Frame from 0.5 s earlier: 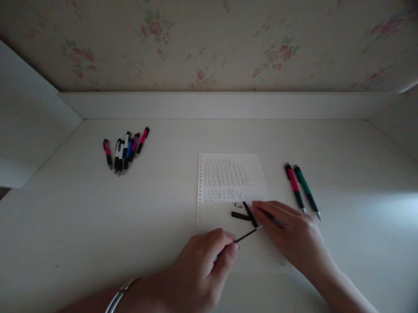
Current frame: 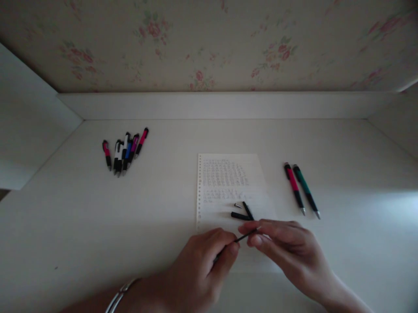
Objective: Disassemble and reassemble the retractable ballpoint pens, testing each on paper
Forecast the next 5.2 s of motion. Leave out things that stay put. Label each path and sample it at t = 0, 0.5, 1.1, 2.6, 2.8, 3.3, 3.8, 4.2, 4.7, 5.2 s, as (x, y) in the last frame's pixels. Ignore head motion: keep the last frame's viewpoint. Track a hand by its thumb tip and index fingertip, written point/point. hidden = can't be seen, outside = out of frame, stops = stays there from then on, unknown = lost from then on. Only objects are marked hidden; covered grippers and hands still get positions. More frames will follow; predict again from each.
teal upper pen barrel: hidden (216, 259) (215, 272) (227, 216) (223, 215) (221, 219) (221, 219) (221, 219) (221, 219) (222, 214)
thin ink refill: (247, 235) (288, 203) (253, 216) stops
left hand: (235, 245)/(240, 255) (236, 247)/(239, 259) (236, 253)/(251, 234) (221, 241)/(233, 228) (223, 238)/(233, 227) (233, 262)/(232, 265) (241, 282)/(230, 288) (240, 283)/(229, 287) (241, 283)/(230, 287) (219, 231)/(221, 231)
right hand: (250, 234)/(242, 236) (289, 194)/(284, 186) (259, 203)/(252, 200) (263, 202)/(260, 203) (260, 202)/(257, 206) (269, 197)/(275, 215) (268, 195)/(278, 221) (270, 199)/(273, 214) (269, 199)/(273, 216) (270, 200)/(267, 203)

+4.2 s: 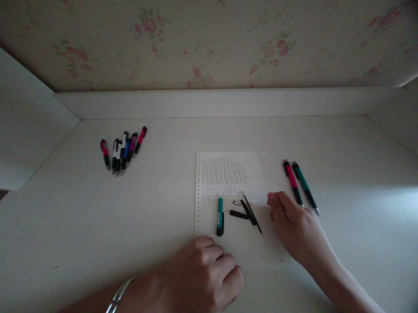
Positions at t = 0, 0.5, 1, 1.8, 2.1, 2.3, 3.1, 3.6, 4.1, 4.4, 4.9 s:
teal upper pen barrel: (220, 217) (220, 217) (221, 212) (207, 198) (218, 202) (222, 214) (233, 224) stops
small metal spring: hidden hidden hidden hidden (263, 195) (258, 198) (255, 212) (253, 222) hidden hidden hidden
left hand: (239, 279)/(228, 284) (240, 279)/(229, 283) (218, 228)/(220, 229) (215, 223)/(218, 209) (205, 222)/(220, 208) (203, 224)/(220, 200) (210, 222)/(224, 218) (220, 227)/(227, 225) stops
right hand: (269, 196)/(272, 211) (268, 197)/(272, 213) (269, 197)/(266, 201) (263, 200)/(259, 202) (268, 196)/(266, 195) (266, 200)/(261, 200) (258, 216)/(253, 215) (267, 225)/(256, 216) (265, 230)/(249, 222) (264, 231)/(247, 223) (263, 229)/(253, 222)

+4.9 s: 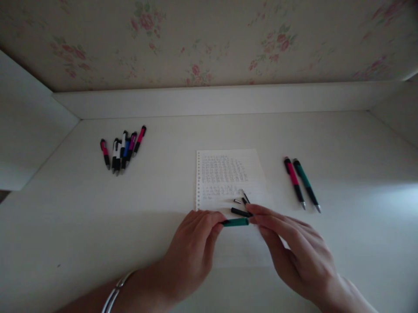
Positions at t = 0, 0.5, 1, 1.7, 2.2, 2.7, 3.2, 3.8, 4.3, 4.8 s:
teal upper pen barrel: (235, 223) (226, 216) (228, 219) (229, 220) (228, 220) (233, 220) (235, 221) (237, 223) (238, 225) (239, 227)
thin ink refill: (247, 198) (247, 198) (249, 201) (256, 199) (261, 188) (272, 186) (290, 198) (264, 217) (265, 223) (265, 223)
left hand: (220, 225)/(228, 222) (217, 227)/(227, 215) (219, 228)/(229, 217) (219, 231)/(230, 219) (218, 231)/(230, 220) (222, 232)/(234, 221) (224, 230)/(236, 220) (224, 232)/(237, 223) stops
right hand: (264, 227)/(254, 219) (261, 208)/(255, 202) (255, 207)/(253, 202) (262, 206)/(258, 202) (271, 198)/(271, 198) (275, 195)/(274, 186) (280, 202)/(277, 203) (253, 221)/(250, 220) (252, 225)/(251, 230) (256, 224)/(254, 234)

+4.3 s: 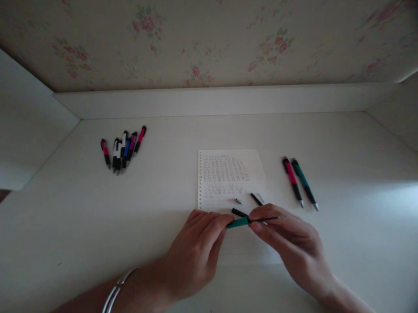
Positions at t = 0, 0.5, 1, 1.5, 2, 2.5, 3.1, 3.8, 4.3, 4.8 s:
teal upper pen barrel: (238, 223) (238, 225) (238, 223) (238, 223) (236, 225) (237, 226) (235, 229) (221, 227) (221, 226) (228, 219)
thin ink refill: (265, 219) (264, 219) (269, 219) (266, 222) (265, 226) (265, 232) (267, 240) (302, 239) (301, 244) (289, 219)
left hand: (224, 232)/(237, 222) (223, 231)/(237, 222) (223, 231)/(237, 222) (222, 231)/(236, 221) (221, 231)/(235, 223) (220, 229)/(235, 223) (218, 229)/(233, 223) (215, 226)/(227, 217) (215, 226)/(229, 217) (222, 226)/(231, 214)
right hand: (252, 223)/(250, 228) (255, 221)/(253, 231) (267, 222)/(265, 226) (259, 226)/(254, 227) (259, 227)/(253, 229) (261, 233)/(254, 234) (264, 241)/(258, 237) (302, 240)/(299, 235) (297, 241)/(293, 236) (290, 222)/(284, 215)

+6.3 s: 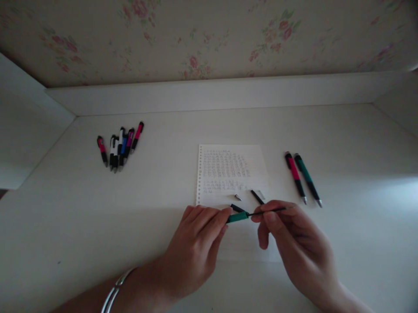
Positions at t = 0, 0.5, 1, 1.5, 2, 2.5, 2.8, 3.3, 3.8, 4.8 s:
black lower pen barrel: (257, 197) (257, 197) (257, 197) (257, 197) (257, 197) (257, 197) (257, 197) (257, 197) (270, 194) (296, 185)
thin ink refill: (267, 211) (263, 211) (258, 206) (258, 206) (259, 205) (258, 206) (258, 206) (258, 207) (256, 206) (257, 203)
small metal spring: (262, 194) (262, 194) (269, 194) (276, 193) (284, 193) (281, 198) (279, 198) (273, 201) (266, 202) (267, 198)
right hand: (268, 212)/(261, 212) (257, 216)/(251, 217) (265, 192)/(258, 189) (274, 187)/(270, 180) (291, 192)/(290, 186) (293, 196)/(292, 190) (291, 198)/(292, 190) (282, 199)/(284, 192) (265, 204)/(265, 187) (301, 184)/(301, 178)

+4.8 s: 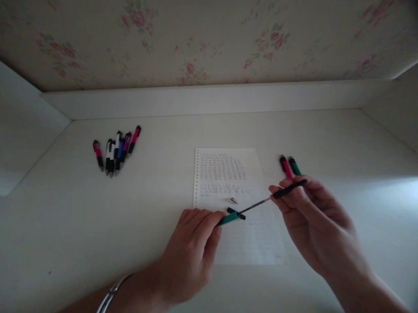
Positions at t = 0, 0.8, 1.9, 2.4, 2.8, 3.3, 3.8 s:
black lower pen barrel: (289, 189) (287, 195) (255, 209) (254, 211) (240, 243) (239, 236) (238, 236)
teal upper pen barrel: (228, 218) (229, 219) (230, 220) (230, 221) (221, 248) hidden hidden
left hand: (218, 229)/(230, 219) (220, 229)/(230, 218) (220, 229)/(231, 220) (222, 231)/(232, 223) (228, 246)/(232, 241) (225, 241)/(230, 240) (227, 243)/(232, 238)
right hand: (294, 187)/(294, 181) (291, 192)/(294, 186) (259, 210)/(261, 203) (255, 213)/(258, 207) (236, 247)/(236, 243) (242, 239)/(239, 222) (237, 239)/(237, 219)

